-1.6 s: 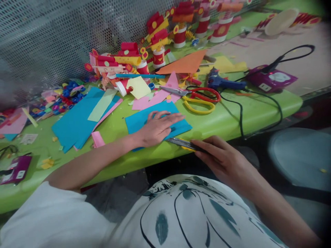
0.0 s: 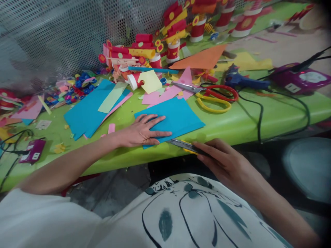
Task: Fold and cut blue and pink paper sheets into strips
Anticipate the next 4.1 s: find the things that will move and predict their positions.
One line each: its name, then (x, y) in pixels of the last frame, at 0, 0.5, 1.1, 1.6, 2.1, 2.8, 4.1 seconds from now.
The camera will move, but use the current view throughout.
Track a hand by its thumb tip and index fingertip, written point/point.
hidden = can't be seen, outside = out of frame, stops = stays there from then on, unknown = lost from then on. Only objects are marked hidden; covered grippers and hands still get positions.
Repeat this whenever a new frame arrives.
metal utility knife: (193, 148) (186, 148) (189, 148) (181, 150) (174, 152) (180, 154) (209, 105)
narrow folded blue paper strip: hidden hidden hidden hidden hidden (174, 136) (157, 89)
left hand: (159, 145)/(171, 135) (159, 143)/(171, 135) (160, 143)/(171, 135) (160, 143)/(171, 135) (161, 143)/(171, 134) (160, 140)/(170, 131) (142, 96)/(144, 99)
right hand: (199, 157)/(190, 144) (194, 156)/(185, 144) (196, 154)/(186, 142) (191, 157)/(181, 145) (183, 158)/(174, 147) (197, 162)/(185, 149) (216, 114)/(212, 100)

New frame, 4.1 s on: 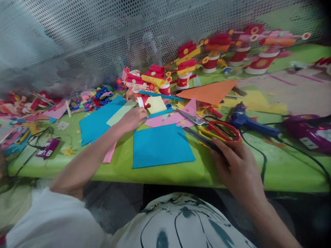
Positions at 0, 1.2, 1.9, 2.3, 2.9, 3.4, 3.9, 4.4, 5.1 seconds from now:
narrow folded blue paper strip: (161, 113) (152, 116) stops
left hand: (146, 117)/(147, 120) (139, 160)/(135, 164) (135, 161)/(133, 165) (134, 162)/(131, 165) (136, 166)/(146, 162) (177, 185)/(174, 155) (170, 185)/(171, 156) (152, 179)/(144, 162) (134, 176)/(139, 172)
right hand: (212, 152)/(210, 137) (185, 155)/(189, 157) (186, 157)/(191, 158) (187, 158)/(191, 157) (198, 166)/(184, 162) (199, 170)/(186, 162) (181, 169)/(173, 159) (184, 171)/(179, 162) (186, 169)/(183, 166)

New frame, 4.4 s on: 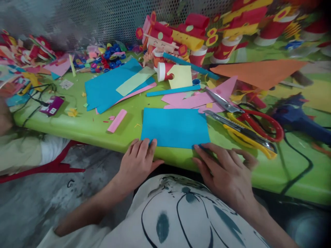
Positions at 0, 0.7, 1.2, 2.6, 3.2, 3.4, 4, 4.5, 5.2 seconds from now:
left hand: (161, 158)/(155, 140) (142, 151)/(148, 149) (145, 144)/(146, 147) (146, 140)/(143, 145) (144, 139)/(142, 140) (144, 144)/(153, 147) (176, 162)/(183, 143) (182, 166)/(186, 141) (177, 164)/(184, 140)
right hand: (198, 157)/(195, 148) (204, 157)/(200, 152) (205, 156)/(202, 151) (203, 147)/(210, 148) (206, 145)/(213, 147) (209, 150)/(200, 149) (223, 163)/(203, 151) (220, 166)/(204, 155) (195, 164)/(195, 148)

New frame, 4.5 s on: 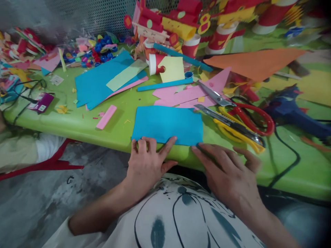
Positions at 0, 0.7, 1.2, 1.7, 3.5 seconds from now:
left hand: (173, 161)/(176, 136) (167, 160)/(174, 135) (175, 164)/(177, 147) (176, 166)/(167, 140) (135, 130)/(133, 138)
right hand: (209, 161)/(193, 150) (184, 160)/(183, 143) (189, 160)/(188, 141) (193, 159)/(189, 142) unknown

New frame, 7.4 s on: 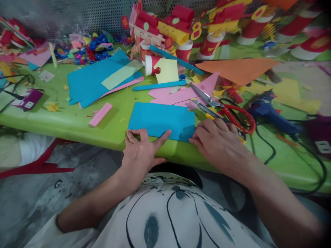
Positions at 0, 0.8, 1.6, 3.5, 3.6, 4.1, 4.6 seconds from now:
left hand: (159, 159)/(168, 129) (158, 158)/(156, 129) (179, 164)/(165, 135) (136, 144)/(130, 129) (132, 141)/(130, 130) (130, 133)/(134, 135) (130, 131)/(130, 133)
right hand: (192, 137)/(196, 138) (200, 148)/(186, 139) (195, 147)/(185, 139) (186, 150)/(182, 140) (189, 148)/(185, 143) (188, 142)/(186, 140) (189, 139)/(187, 139)

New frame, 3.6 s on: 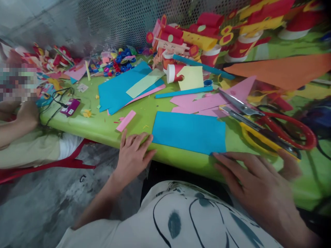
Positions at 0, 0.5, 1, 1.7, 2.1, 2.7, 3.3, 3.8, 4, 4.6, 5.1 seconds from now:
left hand: (154, 149)/(153, 137) (153, 141)/(156, 142) (153, 138)/(153, 140) (154, 136)/(150, 140) (153, 136)/(146, 137) (153, 138)/(160, 141) (188, 167)/(176, 141) (190, 176)/(202, 144) (187, 176)/(206, 143) (182, 172)/(202, 144) (179, 167)/(184, 139)
right hand: (219, 162)/(213, 155) (219, 156)/(215, 152) (219, 152)/(216, 152) (216, 145)/(223, 151) (216, 148)/(226, 152) (223, 150)/(212, 148) (233, 169)/(210, 151) (229, 166)/(209, 151) (231, 166)/(211, 152) (207, 162)/(204, 146) (208, 163)/(208, 146)

